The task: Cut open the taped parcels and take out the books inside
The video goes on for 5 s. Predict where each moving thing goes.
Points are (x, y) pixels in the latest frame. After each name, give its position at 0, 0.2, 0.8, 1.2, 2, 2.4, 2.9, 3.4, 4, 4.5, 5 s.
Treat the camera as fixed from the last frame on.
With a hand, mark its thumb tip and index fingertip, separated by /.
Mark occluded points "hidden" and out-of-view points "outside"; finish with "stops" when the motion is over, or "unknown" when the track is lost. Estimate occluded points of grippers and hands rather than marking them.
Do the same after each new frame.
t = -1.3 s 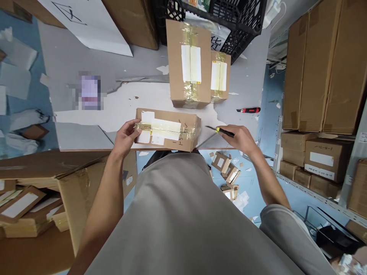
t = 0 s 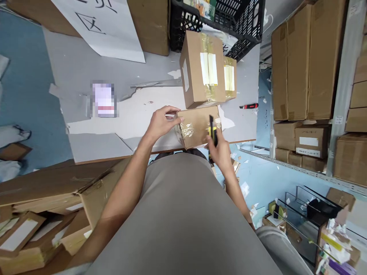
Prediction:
medium taped cardboard parcel: (197, 127) (199, 126) (199, 129) (200, 128) (197, 126) (197, 126) (191, 127) (175, 131) (198, 125) (194, 126) (194, 126)
black and yellow utility knife: (213, 136) (185, 138) (181, 145) (205, 148) (240, 127) (236, 124) (249, 130) (242, 124) stops
left hand: (185, 119)/(181, 111) (184, 119)/(180, 112) (183, 124)/(180, 116) (181, 120)/(178, 112) (193, 125)/(172, 109) (194, 126)/(172, 111) (186, 127)/(165, 111) (155, 132)/(142, 130) unknown
right hand: (209, 135)/(210, 124) (186, 145)/(188, 131) (188, 151)/(189, 142) (202, 150)/(201, 140) (222, 131)/(219, 122) (221, 134)/(218, 123) (230, 132)/(230, 124) (212, 125)/(211, 124) (221, 125)/(219, 124) (216, 126)/(215, 127) (211, 130)/(209, 132)

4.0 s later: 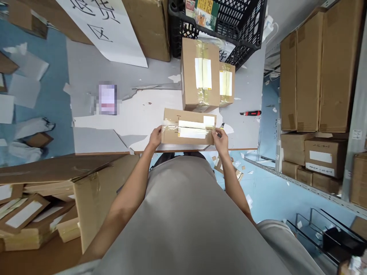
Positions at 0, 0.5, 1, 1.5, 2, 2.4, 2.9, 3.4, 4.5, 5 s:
medium taped cardboard parcel: (189, 128) (182, 128) (182, 128) (181, 131) (184, 127) (183, 127) (185, 125) (187, 129) (181, 124) (180, 127)
white foam packing sheet: hidden hidden hidden (194, 129) (194, 129) (194, 129) (194, 129) (194, 129) (197, 118) (200, 111)
right hand: (213, 130)/(213, 129) (207, 131)/(208, 132) (202, 135)/(201, 136) (191, 135)/(201, 118) (212, 132)/(217, 119) (214, 129)/(212, 119) (213, 137)/(205, 132) (207, 137)/(205, 129) (208, 118)/(202, 105) (210, 113)/(206, 104)

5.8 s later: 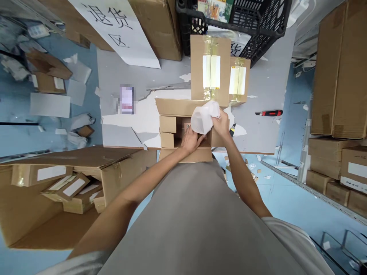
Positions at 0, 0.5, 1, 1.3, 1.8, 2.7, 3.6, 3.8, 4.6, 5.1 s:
white foam packing sheet: (205, 118) (209, 116) (205, 119) (202, 125) (191, 128) stops
small peach-colored book: (188, 128) (196, 131) (191, 138) (183, 136) (176, 141) (178, 123) (183, 122) (190, 121) (183, 141) (179, 131)
left hand: (203, 136)/(198, 126) (195, 129)/(197, 125) (181, 136)/(187, 137) (168, 133)/(175, 130) (166, 139)/(169, 134) (180, 131)/(180, 126) (182, 136)/(182, 127) (192, 148)/(194, 136) (170, 139)/(169, 138) (168, 137)/(163, 136)
right hand: (210, 112)/(209, 113) (211, 110)/(212, 114) (213, 115)/(215, 111) (210, 131)/(209, 122) (191, 147)/(193, 127) (181, 143)/(186, 126) (189, 137)/(194, 122) (187, 138)/(189, 126) (192, 140)/(191, 134) (195, 135)/(196, 120)

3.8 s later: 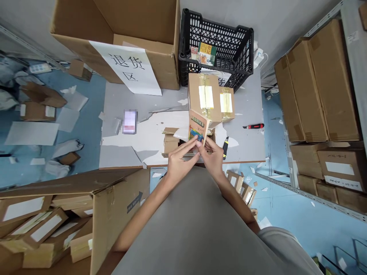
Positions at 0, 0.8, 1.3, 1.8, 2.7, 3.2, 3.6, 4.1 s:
small peach-colored book: (198, 129) (194, 145) (189, 138) (191, 137) (198, 136) (173, 136) (197, 130) (226, 17)
left hand: (200, 151)/(200, 142) (182, 145)/(181, 145) (181, 143)/(175, 144) (180, 137)/(179, 138) (195, 150)/(196, 144) (180, 133)/(180, 133) (183, 135)/(183, 129) (191, 41)/(182, 28)
right hand: (197, 142)/(195, 136) (201, 144)/(198, 141) (202, 141)/(201, 130) (202, 139)/(200, 142) (190, 142)/(192, 139) (178, 154)/(168, 148) (208, 138)/(208, 127) (227, 53)/(233, 45)

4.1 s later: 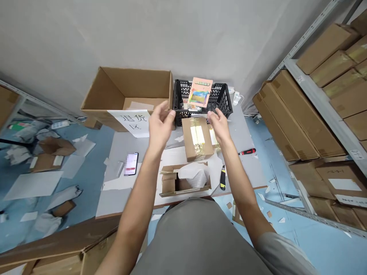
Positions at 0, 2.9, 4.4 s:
medium taped cardboard parcel: (185, 180) outside hidden
white foam packing sheet: (194, 176) outside hidden
left hand: (178, 112)/(172, 103) (296, 265)/(290, 255) (195, 179)/(195, 176)
right hand: (205, 112)/(209, 104) outside (219, 172)/(218, 171)

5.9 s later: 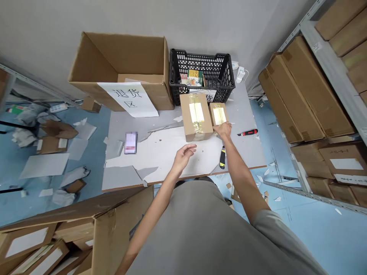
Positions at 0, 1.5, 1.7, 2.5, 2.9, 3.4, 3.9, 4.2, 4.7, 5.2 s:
small taped cardboard parcel: (219, 116) (184, 164) (185, 163) (187, 163) (187, 163) (188, 167) (188, 163) (187, 156) (187, 159) (189, 164)
left hand: (194, 150)/(195, 146) (173, 177)/(169, 166) unknown
right hand: (215, 129)/(225, 124) (196, 175)/(201, 161) (196, 170)/(198, 163) (203, 169)/(202, 168) (202, 159)/(203, 160) (206, 165)/(206, 164) (201, 164)/(202, 161) (201, 161)/(201, 160) (202, 163)/(203, 160) (203, 161)/(205, 158)

